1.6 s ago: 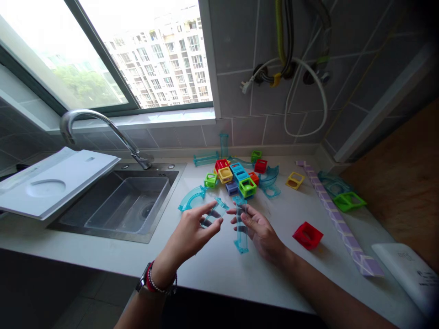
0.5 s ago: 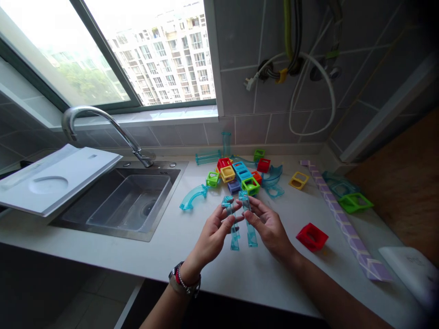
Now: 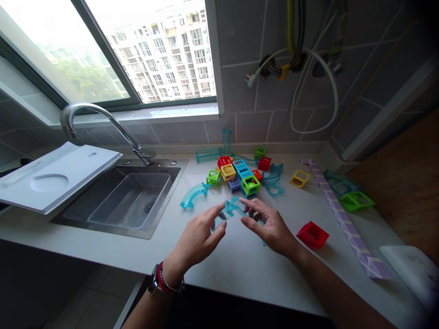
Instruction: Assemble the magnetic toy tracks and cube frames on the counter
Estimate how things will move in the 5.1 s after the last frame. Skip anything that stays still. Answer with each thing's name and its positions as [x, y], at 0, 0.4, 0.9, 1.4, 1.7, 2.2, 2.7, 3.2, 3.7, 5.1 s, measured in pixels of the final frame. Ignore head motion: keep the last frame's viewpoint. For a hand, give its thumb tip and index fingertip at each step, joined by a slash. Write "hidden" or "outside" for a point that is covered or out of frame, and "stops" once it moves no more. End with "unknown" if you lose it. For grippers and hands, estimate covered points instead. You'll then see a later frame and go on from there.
straight translucent blue track half: [223, 214] [223, 217] [222, 213] [228, 227] [229, 225] [226, 223] [234, 225] [233, 226] [234, 227] [202, 226]
straight translucent blue track half: [244, 216] [245, 219] [241, 223] [234, 226] [239, 224] [246, 218] [240, 223] [239, 224] [239, 225] [210, 230]
left hand: [226, 224]/[228, 205] [226, 226]/[231, 207] [226, 220]/[231, 205] [237, 220]/[239, 204] [236, 216]/[237, 205] [223, 206]/[220, 204] [230, 213]/[229, 205] [230, 213]/[229, 207] [230, 212]/[229, 207] [188, 252]/[189, 234]
right hand: [244, 219]/[239, 199] [242, 220]/[236, 203] [239, 227]/[237, 201] [237, 226]/[232, 209] [238, 223]/[236, 204] [245, 213]/[243, 200] [237, 222]/[239, 205] [238, 222]/[238, 205] [238, 222]/[238, 206] [251, 247]/[244, 241]

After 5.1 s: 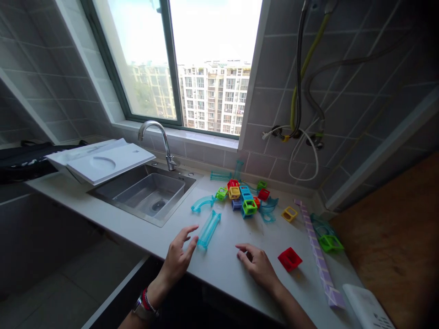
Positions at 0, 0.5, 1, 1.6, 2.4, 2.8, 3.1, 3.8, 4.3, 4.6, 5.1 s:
curved translucent blue track half: [202, 202] [205, 198] [213, 223] [226, 233] [231, 240] [230, 250] [231, 251] [230, 240] [233, 241] [233, 246] [226, 239]
curved translucent blue track half: [204, 205] [207, 201] [219, 223] [252, 230] [247, 233] [245, 230] [245, 230] [251, 237] [245, 251] [243, 251] [251, 243]
left hand: [197, 238]/[199, 227] [210, 205]/[206, 196] [223, 227]/[219, 214] [242, 239]/[232, 227] [242, 235]/[234, 228] [238, 233]/[239, 239] [239, 234]/[239, 243] [238, 237]/[237, 228] [235, 246]/[243, 230] [232, 246]/[246, 239] [230, 240]/[231, 225]
right hand: [241, 252]/[236, 248] [243, 252]/[238, 249] [232, 241]/[233, 220] [247, 235]/[252, 225] [247, 237]/[244, 234] [246, 242]/[245, 238] [245, 241]/[245, 235] [251, 239]/[250, 229] [256, 228]/[244, 232] [251, 225]/[237, 229] [260, 226]/[254, 221]

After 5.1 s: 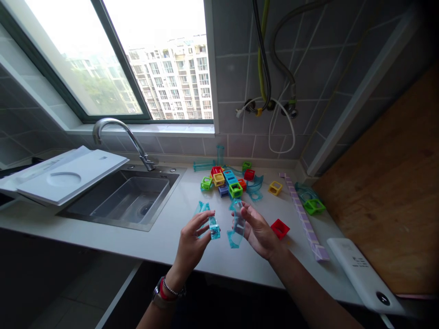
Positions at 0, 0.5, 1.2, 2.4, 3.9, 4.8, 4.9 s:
curved translucent blue track half: [214, 228] [225, 229] [222, 224] [221, 236] [177, 200] [176, 195] [176, 195]
curved translucent blue track half: [237, 226] [241, 215] [233, 223] [230, 235] [237, 235] [222, 239] [208, 237]
left hand: [215, 229]/[215, 214] [230, 235]/[220, 219] [227, 231]/[219, 214] [225, 237]/[220, 220] [184, 204]/[178, 196] [190, 253]/[190, 240] [203, 272]/[191, 245]
right hand: [242, 208]/[238, 205] [248, 203]/[247, 202] [228, 237]/[233, 205] [222, 237]/[220, 218] [232, 222]/[229, 214] [223, 227]/[226, 214] [211, 227]/[218, 213]

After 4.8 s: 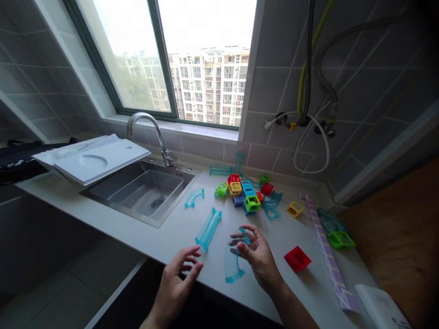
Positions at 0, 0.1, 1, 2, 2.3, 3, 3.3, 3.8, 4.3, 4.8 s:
curved translucent blue track half: [194, 196] [194, 196] [189, 203] [195, 200] [194, 200] [196, 200] [201, 197] [198, 198] [178, 213] [180, 205]
curved translucent blue track half: [236, 256] [223, 250] [174, 228] [182, 215] [182, 215] [182, 216] [181, 217] [181, 217] [177, 222] [180, 217]
left hand: [199, 263]/[200, 248] [211, 288]/[202, 254] [168, 225]/[172, 218] [179, 208]/[179, 205] [179, 207]/[180, 204] [180, 207]/[180, 204] [180, 207]/[181, 204] [179, 207]/[180, 207] [160, 211]/[163, 206] [185, 220]/[172, 201]
right hand: [239, 243]/[243, 229] [227, 241]/[235, 225] [199, 206]/[184, 199] [193, 208]/[190, 198] [191, 208]/[185, 199] [194, 204]/[190, 196] [195, 198]/[197, 189] [193, 198]/[195, 190] [185, 209]/[169, 212] [189, 203]/[173, 201]

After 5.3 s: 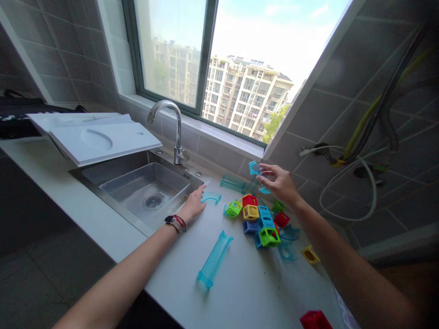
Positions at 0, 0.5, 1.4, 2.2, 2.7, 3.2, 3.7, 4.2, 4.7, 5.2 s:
curved translucent blue track half: [258, 176] [219, 186] stops
curved translucent blue track half: [211, 198] [219, 192] stops
straight translucent blue two-part track: [233, 185] hidden hidden hidden [229, 184] [234, 177] [244, 198] outside outside outside
left hand: [204, 203]/[207, 187] [216, 196]/[211, 179] [216, 194]/[210, 178] [216, 195]/[211, 179] [219, 197]/[212, 179] [219, 192]/[209, 178] [228, 202]/[230, 193] outside outside outside/[228, 311]
right hand: [258, 177]/[259, 166] [222, 188]/[217, 181] [220, 193]/[216, 183] [221, 196]/[222, 185] [232, 190]/[232, 179] [235, 183]/[236, 176] [240, 207]/[240, 196] outside outside outside

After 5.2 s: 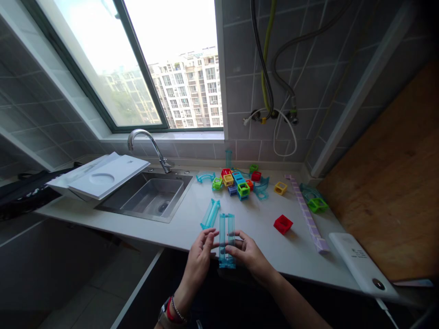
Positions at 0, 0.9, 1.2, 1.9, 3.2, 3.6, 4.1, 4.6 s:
straight translucent blue track half: [208, 214] [208, 215] [209, 213] [195, 204] [193, 189] stops
straight translucent blue track half: [213, 216] [213, 217] [214, 215] [199, 205] [197, 193] [195, 194] stops
straight translucent blue two-part track: [227, 240] [223, 216] [220, 213] [203, 202] [203, 188] [207, 191] stops
green cube frame: [217, 184] [217, 184] [217, 184] [217, 184] [217, 184] [217, 182] [218, 190] [232, 224]
left hand: [213, 234]/[215, 230] [208, 231]/[202, 210] [209, 228]/[203, 211] [194, 216]/[193, 206] [200, 200]/[201, 190] [219, 187]/[220, 178] [222, 195]/[222, 186] [233, 234]/[235, 213]
right hand: [229, 247]/[229, 236] [223, 230]/[232, 208] [219, 232]/[222, 215] [202, 218]/[206, 206] [215, 215]/[215, 200] [223, 204]/[219, 202] [227, 201]/[229, 193] [242, 193]/[250, 189]

